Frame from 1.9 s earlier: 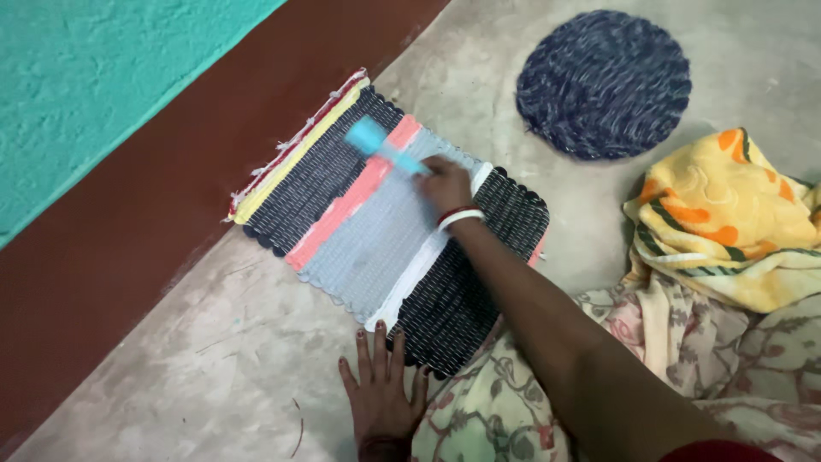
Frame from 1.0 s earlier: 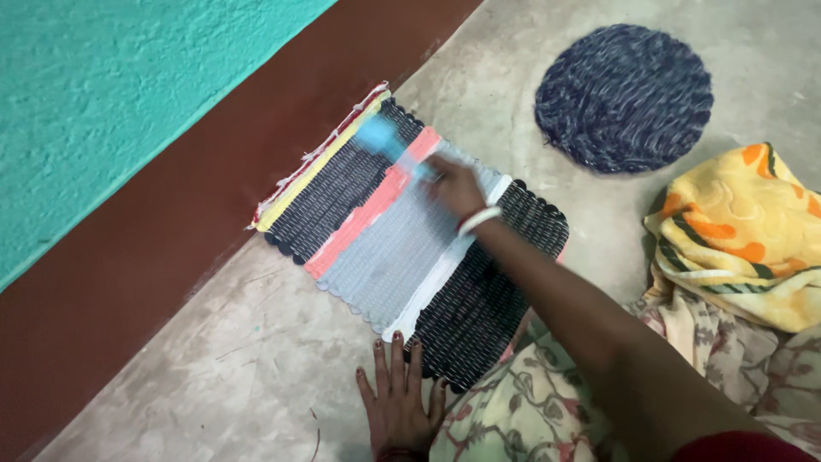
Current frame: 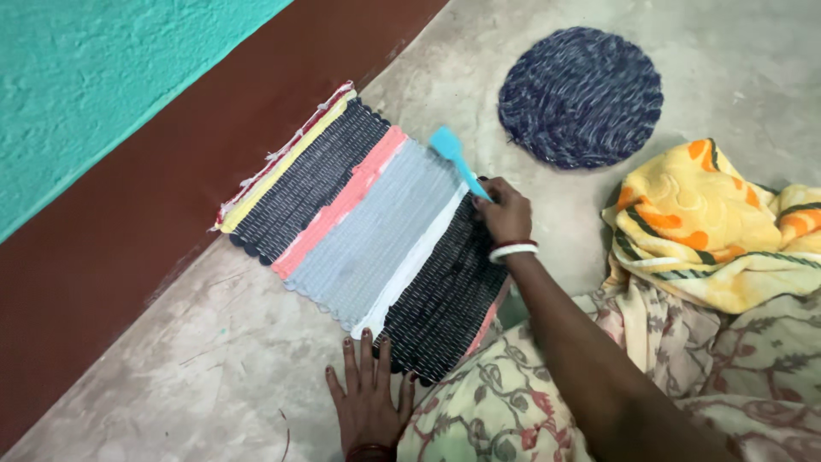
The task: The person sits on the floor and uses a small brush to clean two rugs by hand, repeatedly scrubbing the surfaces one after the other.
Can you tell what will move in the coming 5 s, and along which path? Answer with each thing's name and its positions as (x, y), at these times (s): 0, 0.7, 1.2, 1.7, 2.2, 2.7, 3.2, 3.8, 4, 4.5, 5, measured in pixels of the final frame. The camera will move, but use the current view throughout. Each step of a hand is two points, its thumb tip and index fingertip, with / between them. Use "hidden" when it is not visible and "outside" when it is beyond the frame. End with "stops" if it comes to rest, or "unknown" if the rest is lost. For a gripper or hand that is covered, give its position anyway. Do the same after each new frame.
small light blue brush: (459, 163) (408, 246) (463, 229) (496, 211) (539, 201) (515, 192) (467, 196) (483, 133) (341, 245) (346, 180) (404, 115)
right hand: (476, 199)/(478, 188) (454, 268)/(448, 248) (503, 259)/(498, 247) (533, 253)/(521, 239) (573, 246)/(568, 228) (538, 235)/(532, 220) (502, 220)/(494, 212) (477, 176)/(477, 167) (391, 257)/(382, 243) (388, 205)/(383, 186) (417, 156)/(419, 142)

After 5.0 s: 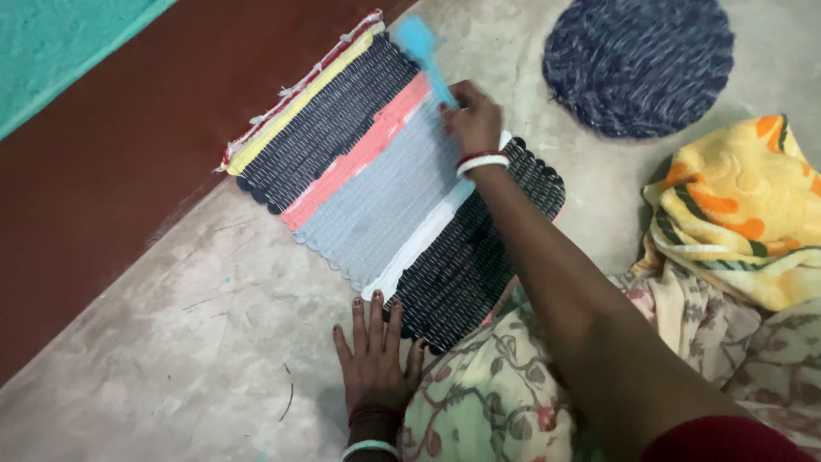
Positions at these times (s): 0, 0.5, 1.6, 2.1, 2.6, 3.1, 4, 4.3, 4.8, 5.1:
small light blue brush: (427, 62) (409, 61) (521, 214) (521, 212) (518, 192) (474, 168) (315, 201) (432, 63) (378, 83) (351, 182)
left hand: (418, 342)/(392, 302) (419, 345)/(393, 307) (396, 315)/(368, 275) (405, 233)/(366, 206) (422, 249)/(402, 240) (391, 255)/(373, 244) (400, 244)/(367, 204) (406, 241)/(372, 199) (408, 241)/(373, 199) (411, 237)/(383, 208)
right hand: (438, 112)/(441, 96) (439, 99)/(437, 87) (540, 251)/(540, 239) (551, 235)/(551, 223) (558, 226)/(554, 212) (527, 190)/(521, 190) (374, 202)/(367, 197) (459, 96)/(457, 97) (419, 102)/(415, 94) (407, 193)/(400, 182)

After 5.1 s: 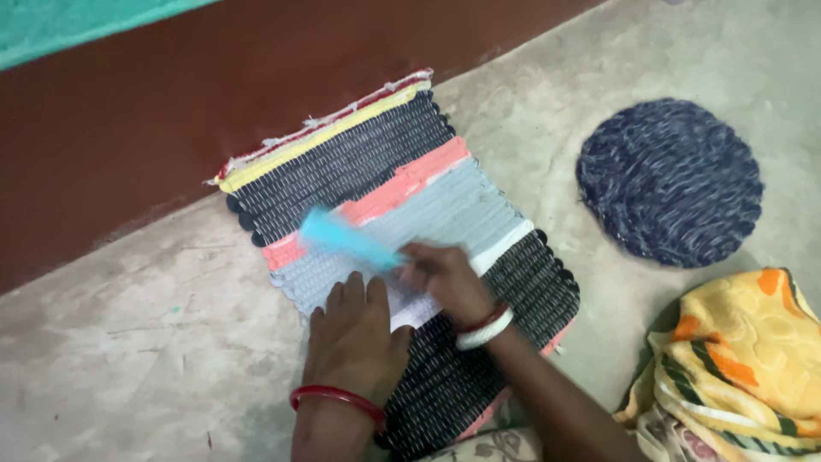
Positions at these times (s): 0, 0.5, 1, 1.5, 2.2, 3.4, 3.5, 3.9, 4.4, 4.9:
small light blue brush: (349, 241) (414, 291) (476, 255) (536, 246) (489, 308) (406, 361) (457, 302) (397, 352) (398, 323) (417, 238)
left hand: (405, 332)/(380, 287) (396, 339)/(369, 304) (370, 348)/(352, 305) (369, 341)/(335, 271) (371, 341)/(335, 270) (383, 325)/(354, 262) (384, 330)/(353, 266) (389, 349)/(358, 280) stops
right hand: (407, 272)/(403, 256) (456, 334)/(453, 314) (501, 303)/(499, 292) (555, 292)/(553, 282) (551, 350)/(536, 331) (471, 371)/(466, 351) (505, 330)/(503, 314) (463, 363)/(456, 344) (450, 350)/(444, 329) (455, 280)/(458, 260)

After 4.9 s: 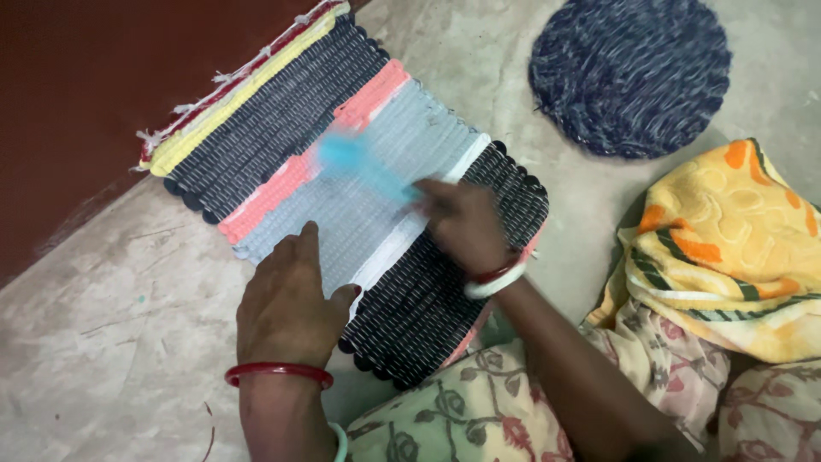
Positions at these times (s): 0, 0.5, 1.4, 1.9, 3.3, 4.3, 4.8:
small light blue brush: (367, 171) (439, 110) (334, 133) (256, 159) (491, 171) (539, 190) (507, 197)
right hand: (416, 208)/(416, 187) (464, 157)/(469, 145) (381, 152)/(382, 135) (317, 175)/(316, 158) (512, 221)/(510, 208) (571, 232)/(567, 226) (548, 235)/(547, 222)

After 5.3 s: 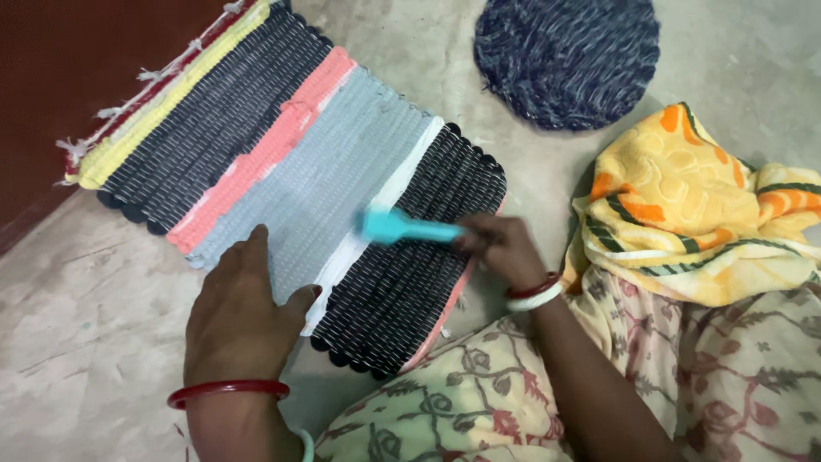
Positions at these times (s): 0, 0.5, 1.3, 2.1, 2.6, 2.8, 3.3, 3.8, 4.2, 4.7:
small light blue brush: (409, 228) (423, 247) (442, 171) (356, 224) (290, 242) (376, 128) (325, 111) (216, 138) (252, 166) (377, 174)
right hand: (461, 241)/(452, 229) (483, 250)/(470, 241) (476, 216)/(472, 202) (413, 243)/(406, 224) (353, 249)/(353, 232) (409, 163)/(411, 152) (376, 142)/(374, 133) (287, 146)/(281, 135) (325, 183)/(315, 165) (416, 217)/(416, 206)

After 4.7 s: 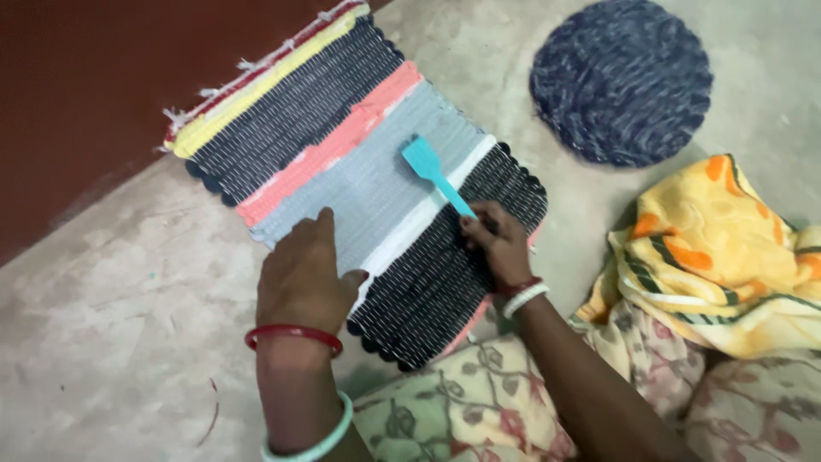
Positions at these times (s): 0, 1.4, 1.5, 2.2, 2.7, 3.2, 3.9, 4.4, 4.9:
small light blue brush: (437, 177) (417, 277) (484, 210) (527, 214) (526, 198) (526, 183) (393, 228) (436, 175) (446, 134)
left hand: (364, 276)/(325, 211) (382, 370)/(359, 323) (380, 370)/(359, 322) (379, 365)/(360, 317) (380, 367)/(360, 318) (380, 365)/(361, 317) (383, 368)/(362, 321) (383, 372)/(363, 325) (383, 374)/(362, 328)
right hand: (467, 222)/(468, 212) (469, 289)/(464, 280) (527, 243)/(520, 240) (549, 256)/(544, 255) (552, 235)/(547, 241) (546, 214)/(541, 216) (445, 261)/(441, 240) (460, 224)/(460, 207) (467, 180)/(473, 167)

